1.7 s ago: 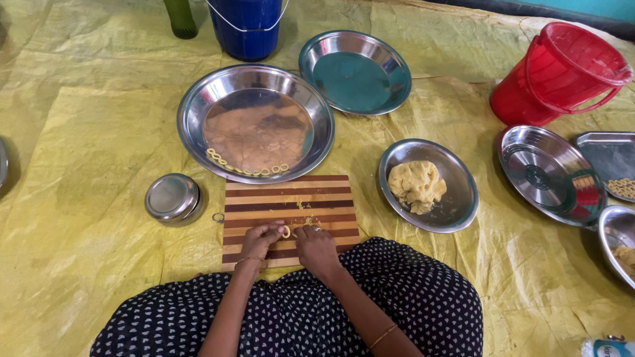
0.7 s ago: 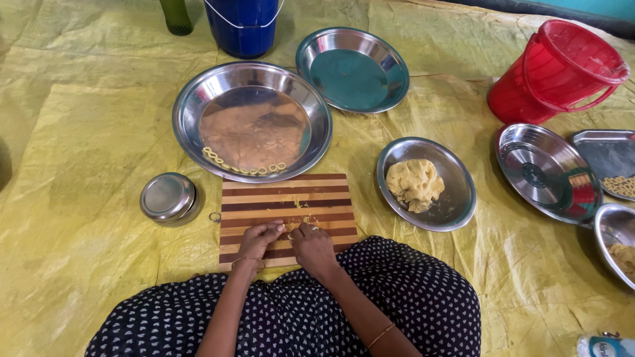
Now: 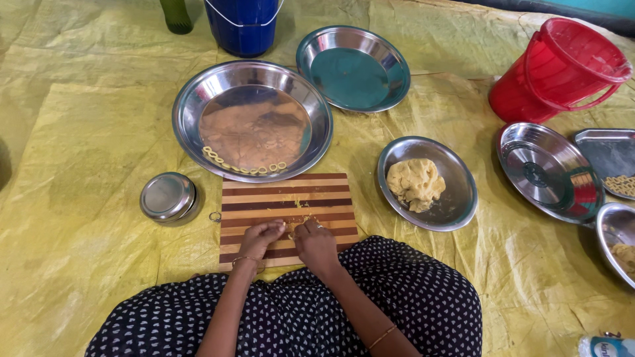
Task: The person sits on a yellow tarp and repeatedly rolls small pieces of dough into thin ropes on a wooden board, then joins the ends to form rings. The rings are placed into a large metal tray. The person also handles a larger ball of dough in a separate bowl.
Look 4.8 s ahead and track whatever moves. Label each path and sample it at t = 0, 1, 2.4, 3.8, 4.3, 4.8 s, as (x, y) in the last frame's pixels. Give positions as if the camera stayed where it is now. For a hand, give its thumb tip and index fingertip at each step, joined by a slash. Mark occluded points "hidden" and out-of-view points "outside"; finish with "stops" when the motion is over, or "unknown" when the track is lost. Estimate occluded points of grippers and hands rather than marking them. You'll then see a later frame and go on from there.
small dough ring: (283, 226) (282, 226) (289, 237) (293, 163) stops
left hand: (283, 229)/(285, 226) (283, 228)/(284, 226) (285, 240)/(288, 238) (264, 209)/(266, 205) stops
right hand: (298, 237)/(299, 234) (300, 237)/(300, 231) (292, 247)/(286, 231) (300, 168)/(290, 158) (301, 168)/(288, 158) (306, 237)/(304, 227)

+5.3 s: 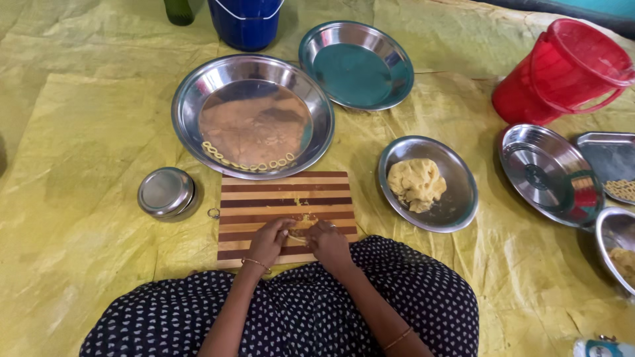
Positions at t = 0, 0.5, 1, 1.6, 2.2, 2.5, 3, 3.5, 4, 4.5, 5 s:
left hand: (287, 231)/(293, 223) (294, 248)/(300, 240) (294, 244)/(294, 241) (291, 239)/(293, 238) (290, 234)/(291, 235) (293, 240)/(295, 236) (297, 240)/(298, 234) (299, 239)/(299, 232) (293, 230)/(294, 230) (290, 226)/(292, 225) (288, 223)/(289, 227)
right hand: (308, 242)/(307, 236) (312, 237)/(305, 232) (311, 233)/(307, 228) (314, 229)/(311, 225) (304, 241)/(302, 234) (304, 239)/(305, 232) (306, 235)/(309, 230) (308, 234)/(310, 229) (317, 228)/(312, 222) (314, 233)/(304, 227) (310, 232)/(303, 222)

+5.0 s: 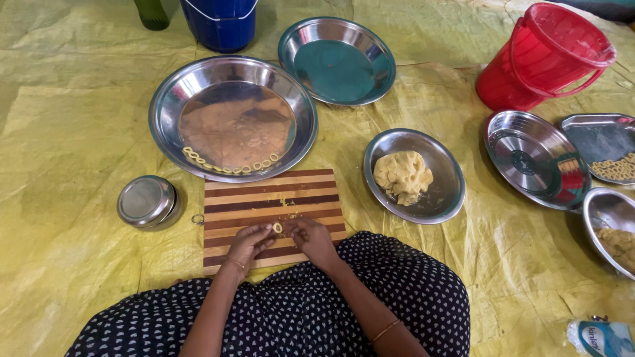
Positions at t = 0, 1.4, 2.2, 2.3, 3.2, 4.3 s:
left hand: (271, 227)/(273, 230) (280, 239)/(276, 237) (278, 238)/(279, 235) (280, 240)/(279, 236) (278, 236)/(280, 233) (276, 232)/(279, 235)

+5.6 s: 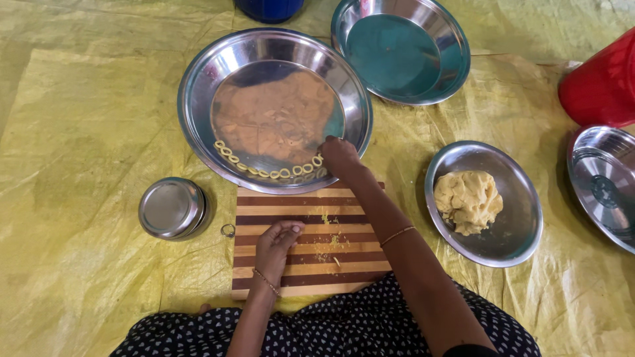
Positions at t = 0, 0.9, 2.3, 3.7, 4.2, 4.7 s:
dough piece (long rope): hidden hidden hidden (381, 241) (339, 269) (340, 269)
left hand: (298, 229)/(302, 226) (297, 229)/(301, 227) (270, 254)/(274, 251) (274, 244)/(278, 241) (279, 243)/(284, 241) (282, 246)/(286, 243)
right hand: (326, 159)/(319, 154) (329, 156)/(326, 147) (467, 220)/(478, 218) (386, 238)/(383, 233) (340, 271)/(348, 270) (348, 266)/(356, 260)

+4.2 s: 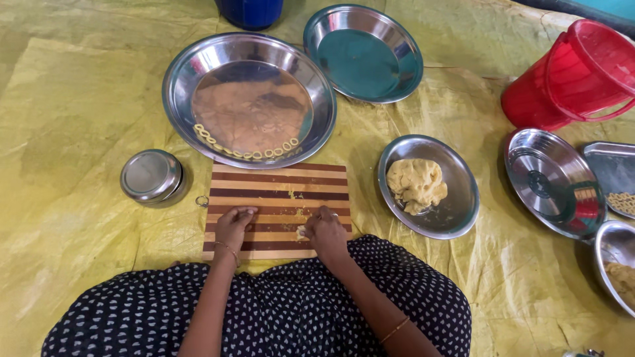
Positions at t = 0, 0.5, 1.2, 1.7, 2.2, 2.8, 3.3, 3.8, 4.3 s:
dough piece (long rope): (302, 232) (303, 232) hidden hidden hidden (323, 195) (323, 197) (324, 200) (324, 203)
left hand: (251, 211)/(255, 209) (252, 211)/(256, 210) (274, 233)/(241, 194) stops
right hand: (303, 233)/(310, 233) (310, 229)/(317, 224) (298, 181)/(319, 161) (272, 235)/(287, 210) (283, 211)/(300, 185) (327, 161)/(348, 146) (290, 190)/(307, 168) (278, 207)/(291, 181) (334, 165)/(352, 151)

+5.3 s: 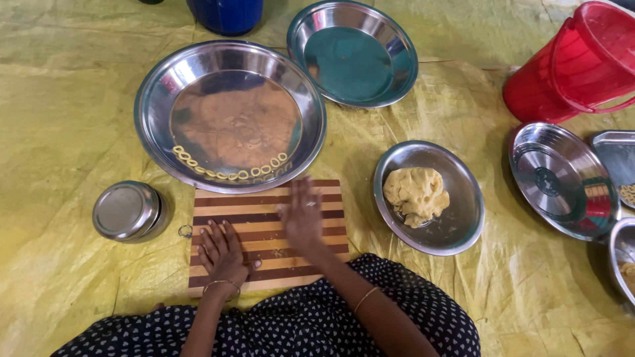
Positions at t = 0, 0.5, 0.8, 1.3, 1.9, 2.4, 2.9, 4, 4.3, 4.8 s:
dough piece (long rope): (317, 217) (317, 215) (300, 246) (310, 216) (308, 216) (281, 231) (295, 217) (291, 221) (284, 230) (294, 218)
right hand: (277, 209)/(294, 181) (322, 178)/(345, 158) (264, 223)/(279, 194) (313, 191)/(331, 168) (316, 184)/(334, 163) (265, 225)/(280, 197) (287, 202)/(304, 178) (293, 190)/(314, 168) (270, 211)/(288, 186) (310, 183)/(330, 162)

